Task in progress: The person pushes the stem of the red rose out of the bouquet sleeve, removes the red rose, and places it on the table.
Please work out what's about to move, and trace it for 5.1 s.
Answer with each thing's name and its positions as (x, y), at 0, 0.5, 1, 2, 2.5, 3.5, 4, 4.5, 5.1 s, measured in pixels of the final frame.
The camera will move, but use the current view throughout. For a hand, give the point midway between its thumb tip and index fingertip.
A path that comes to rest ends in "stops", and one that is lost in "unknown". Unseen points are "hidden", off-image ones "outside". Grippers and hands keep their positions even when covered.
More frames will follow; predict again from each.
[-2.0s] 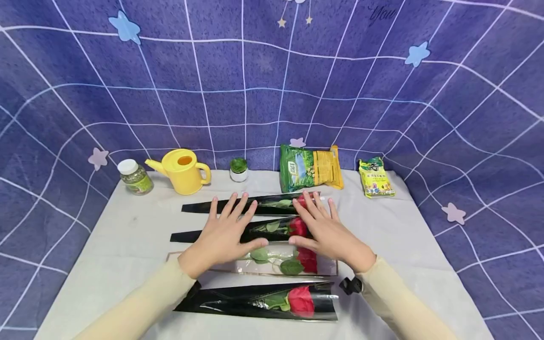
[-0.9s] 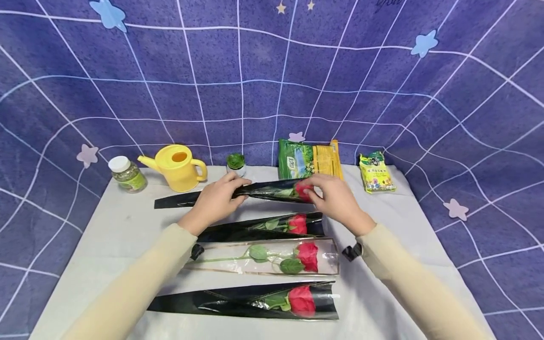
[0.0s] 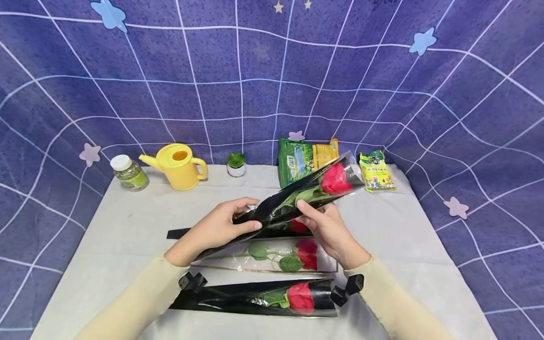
red rose with green stem: (309, 194) (322, 186) (327, 179) (353, 166) (354, 164) (376, 147) (355, 155) (359, 157) (377, 154)
black bouquet sleeve: (280, 206) (290, 204) (295, 203) (296, 200) (299, 200) (302, 197) (292, 204) (285, 207) (288, 208)
left hand: (256, 212) (262, 227) (259, 243) (252, 239) (257, 238) (256, 238) (266, 229) (269, 222) (258, 235)
right hand: (295, 198) (299, 193) (303, 189) (312, 183) (313, 183) (312, 182) (299, 190) (290, 199) (301, 191)

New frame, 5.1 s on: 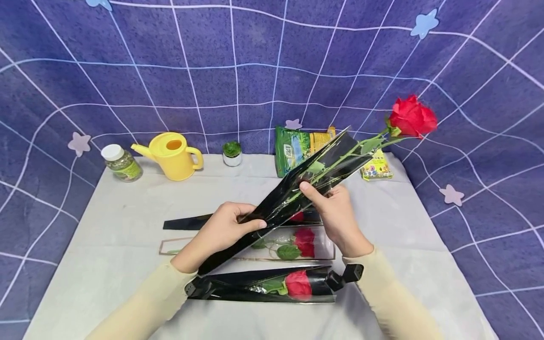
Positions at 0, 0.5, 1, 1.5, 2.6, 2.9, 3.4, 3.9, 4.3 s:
red rose with green stem: (377, 143) (366, 141) (353, 146) (360, 166) (503, 196) (432, 220) (396, 215) stops
black bouquet sleeve: (286, 198) (286, 198) (279, 197) (279, 210) (273, 226) (279, 229) (279, 230) (280, 229) (282, 224)
left hand: (255, 226) (263, 223) (254, 224) (255, 229) (238, 238) (241, 240) (241, 240) (244, 240) (245, 235)
right hand: (299, 181) (294, 185) (344, 160) (354, 162) (517, 183) (428, 205) (391, 204) unknown

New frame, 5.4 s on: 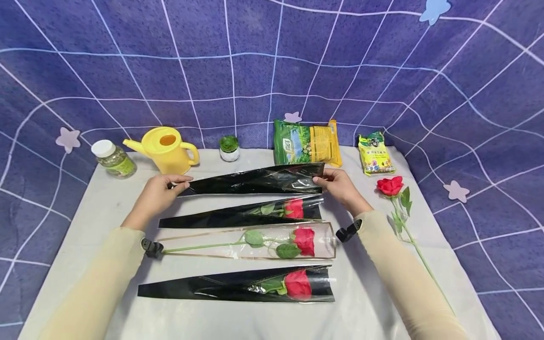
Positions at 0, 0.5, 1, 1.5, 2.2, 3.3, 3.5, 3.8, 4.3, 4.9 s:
black bouquet sleeve: (259, 180) (257, 190) (246, 198) stops
red rose with green stem: (274, 210) (274, 210) (274, 210) (273, 211) (286, 194) (306, 169) (310, 168) (310, 164) (317, 166) (315, 168)
black bouquet sleeve: (250, 214) (250, 214) (250, 214) (248, 215) (254, 200) (283, 196) (291, 195) (289, 193) (289, 195) (286, 200)
left hand: (185, 182) (188, 187) (220, 205) (226, 217) (228, 196) (251, 196) (258, 211) (258, 212) (247, 222) (253, 221)
right hand: (308, 179) (310, 182) (298, 191) (292, 207) (306, 183) (304, 187) (312, 187) (305, 172) (300, 171) (280, 195)

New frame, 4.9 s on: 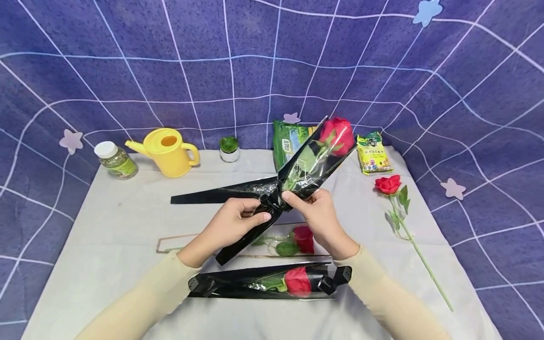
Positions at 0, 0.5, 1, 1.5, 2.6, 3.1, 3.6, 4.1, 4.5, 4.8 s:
red rose with green stem: (312, 164) (338, 148) (338, 150) (334, 151) (346, 142) (353, 142) (350, 147) (348, 144) (349, 144) (359, 143)
black bouquet sleeve: (283, 192) (293, 184) (294, 185) (289, 189) (296, 186) (291, 186) (292, 189) (293, 185) (291, 187) (295, 185)
left hand: (253, 218) (249, 218) (250, 220) (252, 222) (261, 216) (255, 212) (266, 212) (265, 212) (270, 207) (257, 211)
right hand: (279, 192) (305, 168) (315, 161) (301, 173) (302, 170) (325, 153) (304, 173) (311, 165) (301, 173) (318, 158)

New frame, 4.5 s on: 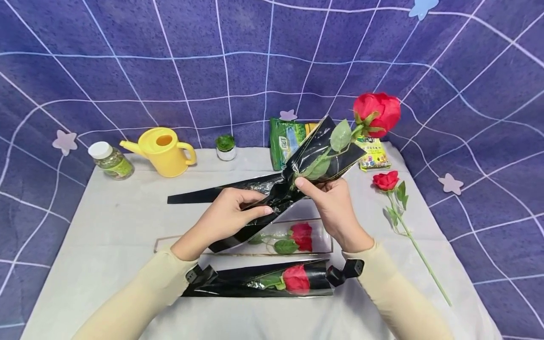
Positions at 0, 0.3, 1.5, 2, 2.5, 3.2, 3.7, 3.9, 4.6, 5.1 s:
red rose with green stem: (345, 142) (354, 140) (371, 143) (356, 144) (342, 149) (337, 161) (339, 168) (345, 165) (430, 170) (393, 211)
black bouquet sleeve: (286, 186) (291, 183) (292, 184) (284, 187) (280, 187) (274, 194) (275, 191) (274, 192) (258, 194) (262, 198)
left hand: (266, 206) (253, 211) (246, 215) (267, 205) (244, 207) (253, 206) (252, 205) (250, 201) (226, 203) (232, 205)
right hand: (296, 172) (314, 156) (297, 171) (289, 178) (339, 169) (344, 160) (345, 163) (352, 161) (435, 165) (387, 202)

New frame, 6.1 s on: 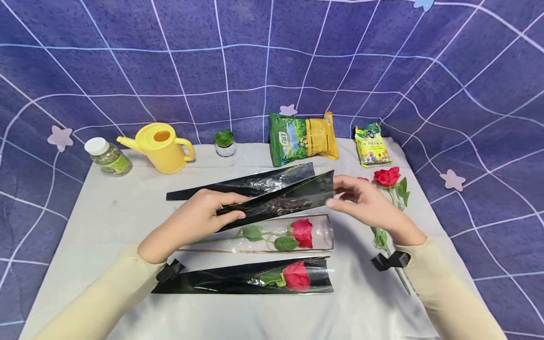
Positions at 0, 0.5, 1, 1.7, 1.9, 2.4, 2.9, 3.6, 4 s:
black bouquet sleeve: (270, 204) (262, 187) (254, 197) (248, 201) stops
red rose in clear white sleeve: (258, 235) (258, 235) (258, 235) (258, 235) (258, 235) (256, 235) (258, 227) (261, 197) (271, 174)
left hand: (241, 207) (186, 198) (178, 199) (210, 221) (224, 235) (228, 236) (227, 223) (223, 197) (225, 188)
right hand: (323, 194) (322, 175) (307, 194) (297, 207) (286, 228) (285, 235) (293, 221) (301, 199) (293, 204)

